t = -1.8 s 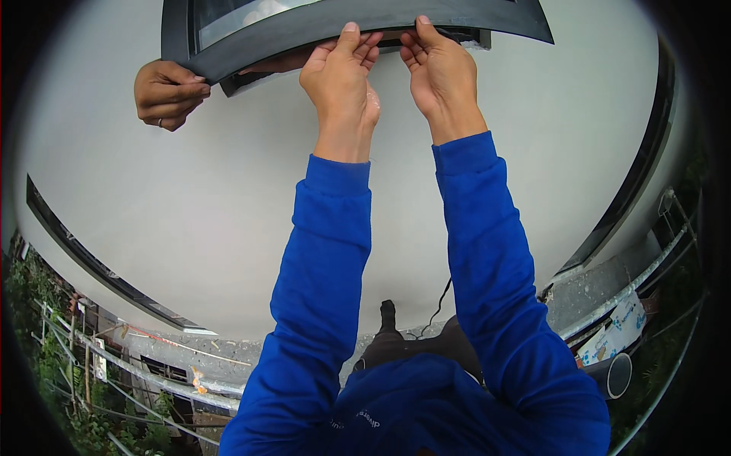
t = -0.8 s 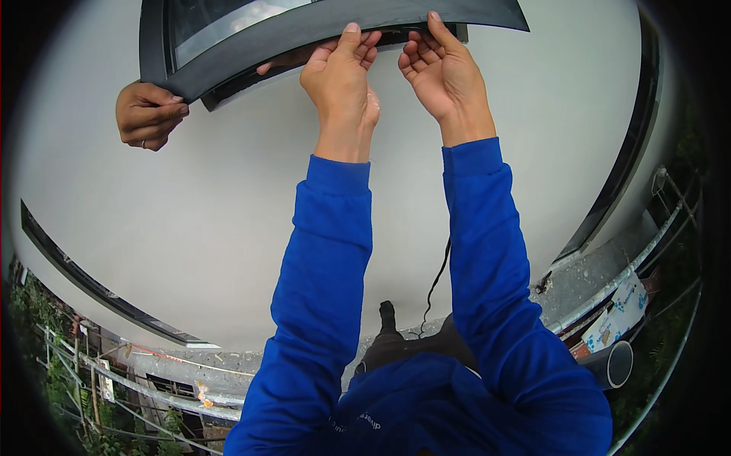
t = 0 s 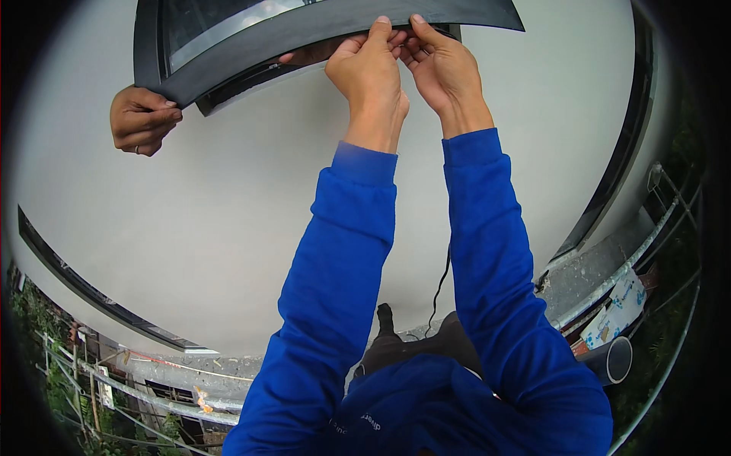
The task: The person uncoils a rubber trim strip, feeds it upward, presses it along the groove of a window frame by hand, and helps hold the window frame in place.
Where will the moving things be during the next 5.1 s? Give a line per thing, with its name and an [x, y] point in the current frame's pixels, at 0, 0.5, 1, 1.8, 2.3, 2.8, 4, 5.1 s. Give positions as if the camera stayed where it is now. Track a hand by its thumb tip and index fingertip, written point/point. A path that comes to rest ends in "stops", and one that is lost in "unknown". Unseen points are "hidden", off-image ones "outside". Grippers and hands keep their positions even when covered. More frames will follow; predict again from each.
black rubber trim strip: [445, 269] [451, 237] [451, 275] [452, 292] [454, 291] [442, 31] [462, 31] [479, 46]
dark-framed glass window sash: [291, 11] [291, 6] [292, 3] outside outside outside outside outside
left hand: [381, 22]/[385, 30] [383, 26]/[380, 34] [381, 26]/[377, 34] [400, 22]/[402, 33] [394, 26]/[400, 36] [400, 26]/[408, 31] [416, 24]/[403, 31] [435, 20]/[428, 25]
right hand: [419, 18]/[412, 23] [445, 39]/[433, 43] [448, 29]/[440, 33] [447, 31]/[435, 36] [464, 41]/[457, 42] [461, 28]/[452, 30] [483, 30]/[472, 34] [502, 55]/[483, 52]

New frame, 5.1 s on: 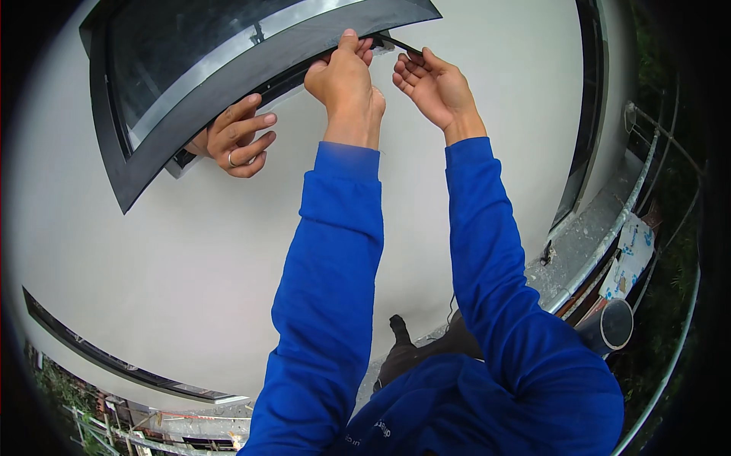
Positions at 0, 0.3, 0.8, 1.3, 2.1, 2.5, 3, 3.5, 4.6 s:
black rubber trim strip: [402, 46] [411, 31] [430, 32] [431, 34] [430, 25] [427, 23] [436, 16] [414, 26] [460, 25]
left hand: [350, 35]/[347, 42] [348, 37]/[346, 44] [347, 35]/[347, 41] [374, 30]/[373, 34] [374, 30]/[371, 37] [374, 30]/[372, 37] [375, 29]/[373, 34] [385, 23]/[384, 29] [387, 23]/[388, 29]
right hand: [429, 47]/[409, 50] [429, 29]/[415, 35] [412, 20]/[405, 22] [417, 21]/[406, 22] [444, 23]/[430, 21] [444, 21]/[434, 24] [434, 12]/[431, 12] [429, 16]/[421, 22] [450, 23]/[436, 23]

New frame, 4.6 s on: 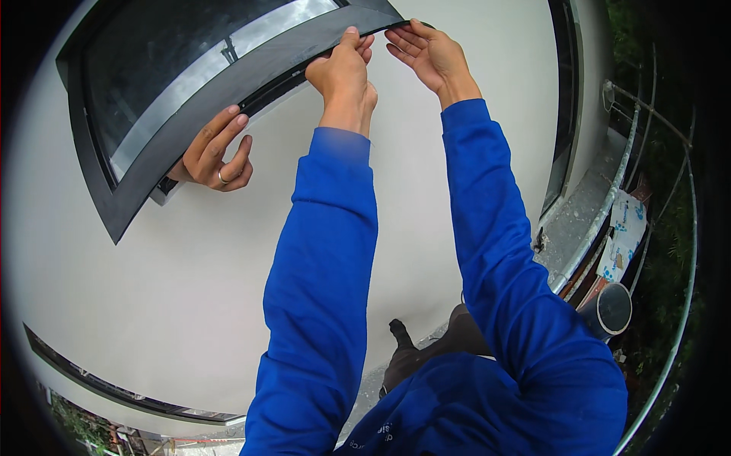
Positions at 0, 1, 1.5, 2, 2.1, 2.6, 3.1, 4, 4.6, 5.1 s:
black rubber trim strip: [425, 25] [457, 244] [418, 17] [454, 236] [460, 209] [459, 193] [462, 186] [451, 185] [459, 182] [454, 177]
dark-framed glass window sash: [203, 48] [204, 50] [206, 55] [200, 64] [205, 61] [197, 63] [173, 82] [180, 86] [199, 62] [197, 69]
left hand: [351, 31]/[353, 37] [353, 30]/[353, 35] [356, 31]/[357, 34] [360, 30]/[361, 36] [352, 42]/[356, 50] [133, 247]/[155, 220] [125, 224]/[141, 213] [126, 224]/[133, 223] stops
right hand: [415, 23]/[402, 25] [412, 12]/[396, 18] [420, 21]/[404, 22] [405, 14]/[407, 21] [411, 12]/[413, 19] [417, 13]/[420, 20] [426, 15]/[420, 17] [418, 16]/[412, 17] [414, 13]/[407, 19] [421, 14]/[408, 26]

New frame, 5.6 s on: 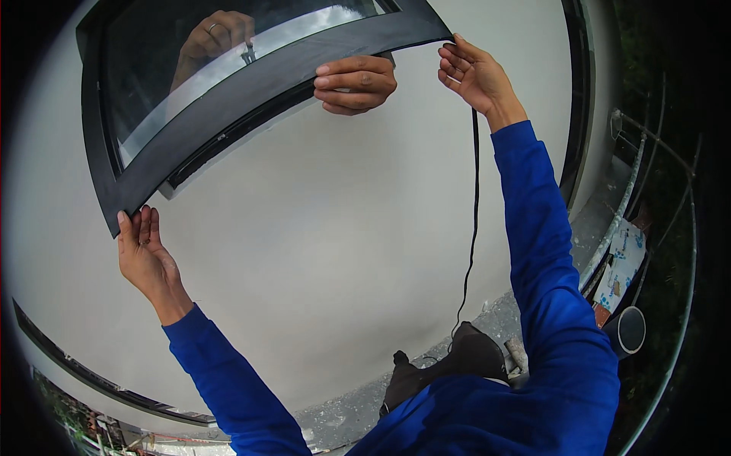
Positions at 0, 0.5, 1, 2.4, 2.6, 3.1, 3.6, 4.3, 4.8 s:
black rubber trim strip: [476, 211] [471, 210] [471, 284] [471, 242] [472, 217] [472, 215] [474, 219] [473, 208] [448, 193]
dark-framed glass window sash: [234, 48] [237, 48] [236, 47] [218, 69] [224, 63] [219, 67] [220, 67] [219, 63] [211, 64]
left hand: [121, 216]/[132, 213] [121, 216]/[132, 214] [118, 217]/[129, 213] [120, 215]/[131, 215] [129, 207]/[141, 208] [127, 206]/[139, 213] [127, 205]/[138, 212] [123, 208]/[142, 198] [122, 210]/[143, 196]
right hand: [459, 38]/[448, 48] [461, 53]/[447, 60] [467, 34]/[450, 42] [457, 34]/[452, 34] [465, 36]/[463, 39] [463, 35]/[459, 38] [473, 35]/[463, 37] [467, 32]/[458, 34] [466, 33]/[452, 32]

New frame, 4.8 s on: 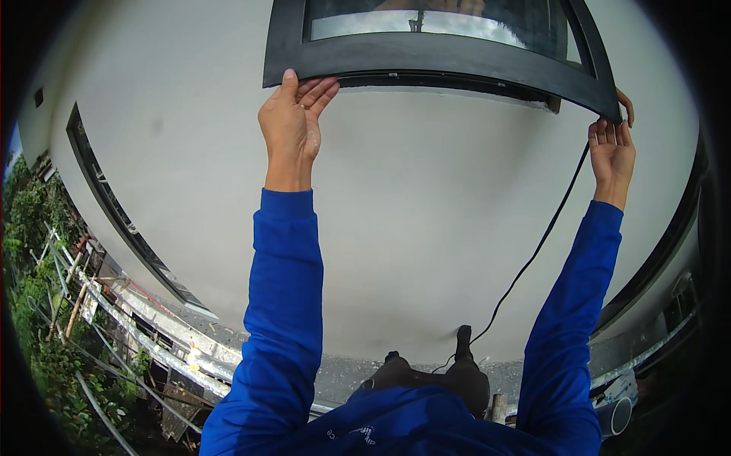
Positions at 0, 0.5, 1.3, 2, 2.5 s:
black rubber trim strip: [545, 236] [555, 238] [550, 254] [545, 229] [531, 238]
dark-framed glass window sash: [436, 16] [462, 12] [457, 11] [453, 11] [488, 7]
left hand: [285, 72]/[310, 74] [283, 76]/[302, 84] [283, 75]/[296, 82] [290, 72]/[295, 81] [273, 78]/[282, 82]

